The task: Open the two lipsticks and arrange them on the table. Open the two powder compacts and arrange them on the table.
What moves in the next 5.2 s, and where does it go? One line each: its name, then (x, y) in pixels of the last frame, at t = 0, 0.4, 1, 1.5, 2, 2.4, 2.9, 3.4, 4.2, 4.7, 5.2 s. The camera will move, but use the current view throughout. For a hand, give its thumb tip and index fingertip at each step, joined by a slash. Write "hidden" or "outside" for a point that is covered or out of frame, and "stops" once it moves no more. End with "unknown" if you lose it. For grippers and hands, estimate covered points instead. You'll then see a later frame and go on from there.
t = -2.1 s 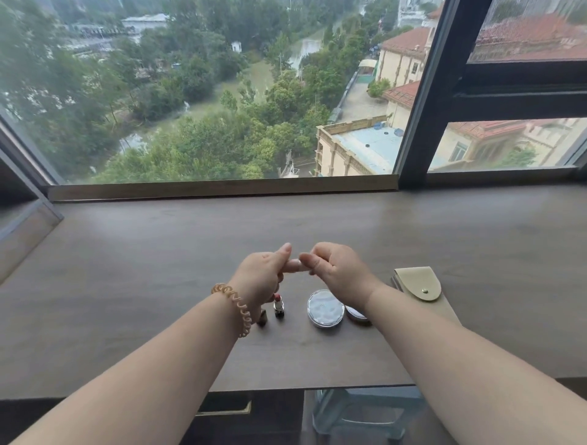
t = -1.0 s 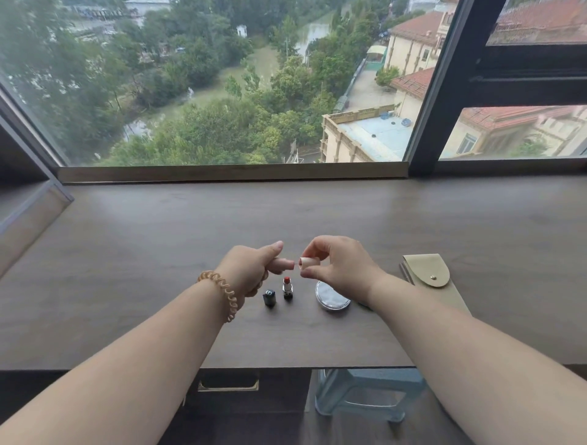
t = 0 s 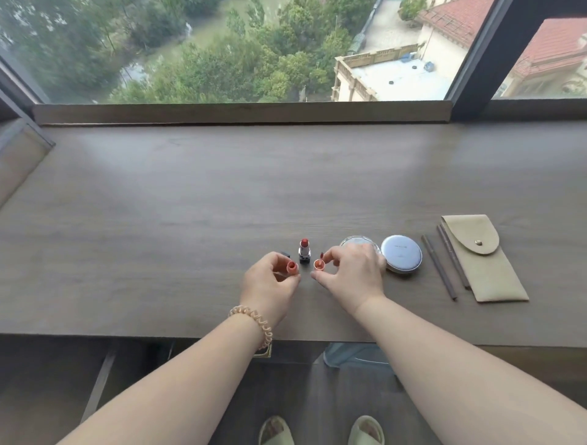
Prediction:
clear-lidded compact with black puff: (360, 252) (360, 252) (355, 258) (389, 215) (467, 200) (470, 192) (422, 201) (399, 228) (370, 263) (354, 270) (351, 271)
left hand: (299, 272)/(295, 271) (301, 271)/(294, 271) (297, 256)/(283, 244) (383, 210)/(367, 191) (453, 168)/(479, 185) (511, 203)/(467, 170) (454, 206)/(428, 180) (404, 255)/(407, 221) (376, 281)/(376, 265) (358, 281)/(342, 272) (357, 279)/(338, 277)
right hand: (312, 266)/(320, 264) (305, 270)/(316, 265) (345, 275)/(349, 232) (374, 239)/(383, 185) (477, 207)/(448, 162) (491, 197)/(451, 168) (440, 199)/(409, 177) (425, 184)/(394, 189) (400, 198)/(385, 216) (403, 242)/(400, 236) (394, 268)/(389, 235)

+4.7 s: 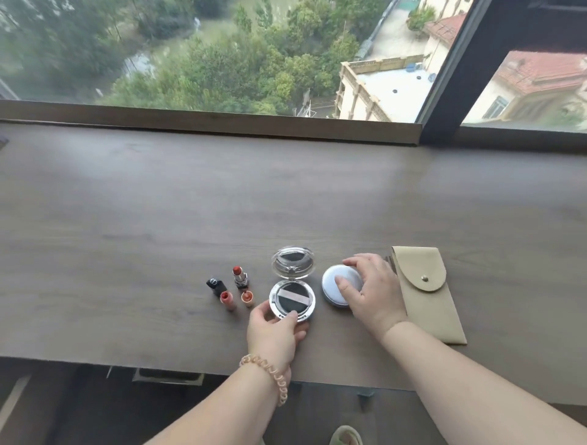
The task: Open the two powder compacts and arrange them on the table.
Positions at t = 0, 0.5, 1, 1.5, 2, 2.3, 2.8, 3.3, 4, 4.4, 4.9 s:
clear-lidded compact with black puff: (293, 299) (291, 300) (323, 298) stops
silver compact with white puff: (342, 285) (342, 284) (371, 245) (371, 255) (365, 252) (364, 271) (352, 300) (345, 305) (349, 305) (364, 306) (364, 306)
dark gray makeup pencil: (387, 311) (387, 311) (387, 311) (387, 311) (387, 311) (387, 311) (387, 311) (387, 311) (387, 311) (387, 311) (397, 286)
left hand: (294, 312)/(281, 299) (293, 310)/(275, 306) (375, 258)/(346, 233) (379, 256)/(380, 236) (373, 266)/(375, 230) (360, 296)/(369, 247) (355, 323)/(342, 298) (345, 316)/(322, 307) (346, 317)/(327, 304) (363, 310)/(348, 295) (371, 302)/(362, 287)
right hand: (338, 275)/(343, 266) (333, 299)/(333, 264) (373, 230)/(364, 244) (372, 255)/(353, 230) (385, 235)/(358, 210) (381, 213)/(372, 216) (353, 243)/(347, 249) (345, 252)/(337, 256) (345, 248)/(337, 250) (398, 290)/(407, 300) (403, 294)/(405, 300)

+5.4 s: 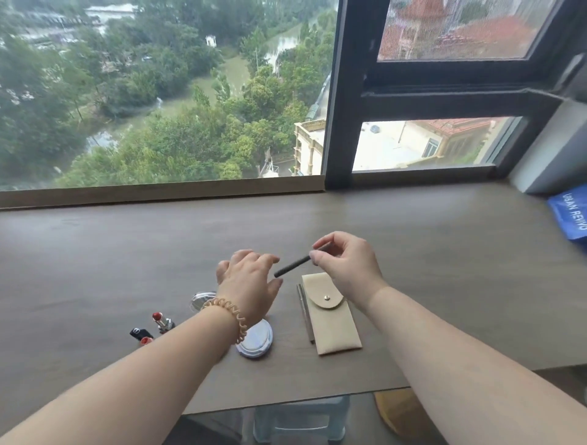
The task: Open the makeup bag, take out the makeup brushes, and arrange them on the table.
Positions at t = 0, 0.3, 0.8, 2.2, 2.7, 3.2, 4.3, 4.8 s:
dark gray makeup pencil: (304, 260) (313, 259) (297, 265) (284, 317) (286, 320) (285, 332) (288, 344) (288, 344)
brown makeup pencil: (305, 313) (305, 313) (305, 313) (305, 313) (305, 313) (305, 313) (307, 282) (336, 241)
dark gray pencil cap: (282, 272) (289, 274) hidden (264, 323) hidden hidden hidden (275, 339)
brown pencil cap: hidden hidden hidden hidden hidden hidden (290, 294) (319, 255)
left hand: (281, 271)/(278, 252) (292, 271)/(288, 280) (288, 273)/(275, 299) (273, 321)/(269, 315) (282, 317)/(274, 309) (282, 323)/(272, 308) (281, 301)/(272, 273) (326, 261)/(311, 289)
right hand: (310, 254)/(312, 253) (315, 241)/(318, 246) (303, 244)/(298, 261) (282, 347)/(282, 302) (284, 348)/(281, 311) (297, 357)/(294, 337) (311, 278)/(313, 278) (325, 228)/(324, 245)

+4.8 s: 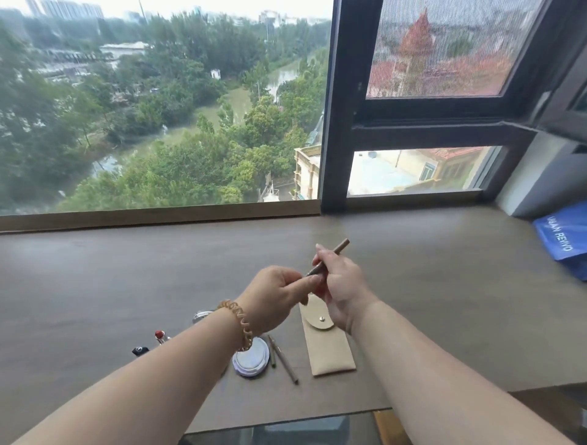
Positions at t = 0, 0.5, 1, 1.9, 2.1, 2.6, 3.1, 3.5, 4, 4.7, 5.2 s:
brown makeup pencil: (327, 260) (416, 267) (306, 319) (297, 348) (297, 348) (297, 348) (297, 348) hidden hidden hidden hidden
brown pencil cap: (312, 273) (235, 330) (275, 314) hidden hidden hidden hidden hidden hidden hidden hidden
beige snap pouch: (327, 336) (327, 336) (327, 336) (327, 336) (327, 336) (325, 330) (335, 300) (304, 313) (276, 335) (313, 322) (315, 320)
bunch of makeup brushes: hidden hidden hidden hidden hidden hidden hidden hidden (281, 287) (321, 276) (331, 285)
left hand: (318, 278)/(305, 304) (239, 306)/(235, 332) (282, 318)/(281, 312) (289, 333)/(281, 324) (290, 330)/(286, 322) (294, 336)/(291, 330) (316, 299)/(308, 298) (303, 313)/(313, 298) (278, 337)/(288, 325) (312, 333)/(322, 319) (319, 328)/(325, 321)
right hand: (317, 248)/(317, 263) (417, 250)/(408, 265) (292, 337)/(294, 302) (314, 339)/(305, 310) (327, 324)/(324, 302) (321, 317)/(321, 311) (340, 287)/(336, 292) (305, 298)/(295, 284) (316, 249)/(310, 259) (349, 270)/(339, 270) (333, 293)/(347, 288)

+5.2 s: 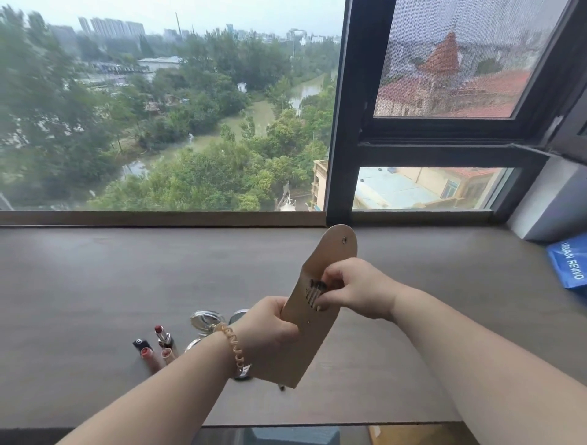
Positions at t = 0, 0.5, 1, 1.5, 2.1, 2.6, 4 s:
beige snap pouch: (295, 326) (289, 337) (288, 346) (283, 361) (283, 370) (298, 371) (316, 365)
bunch of makeup brushes: (315, 294) (310, 295) (303, 305) (303, 305) (303, 310) (311, 312) (312, 323)
left hand: (299, 334)/(307, 328) (301, 328)/(303, 327) (307, 339)/(306, 297) (301, 346)/(304, 311) (300, 355)/(302, 322) (309, 354)/(311, 326) (318, 347)/(305, 332)
right hand: (316, 302)/(329, 298) (293, 307)/(297, 307) (297, 296)/(298, 296) (299, 301)/(302, 289) (295, 300)/(298, 294) (298, 303)/(301, 298) (319, 345)/(322, 331)

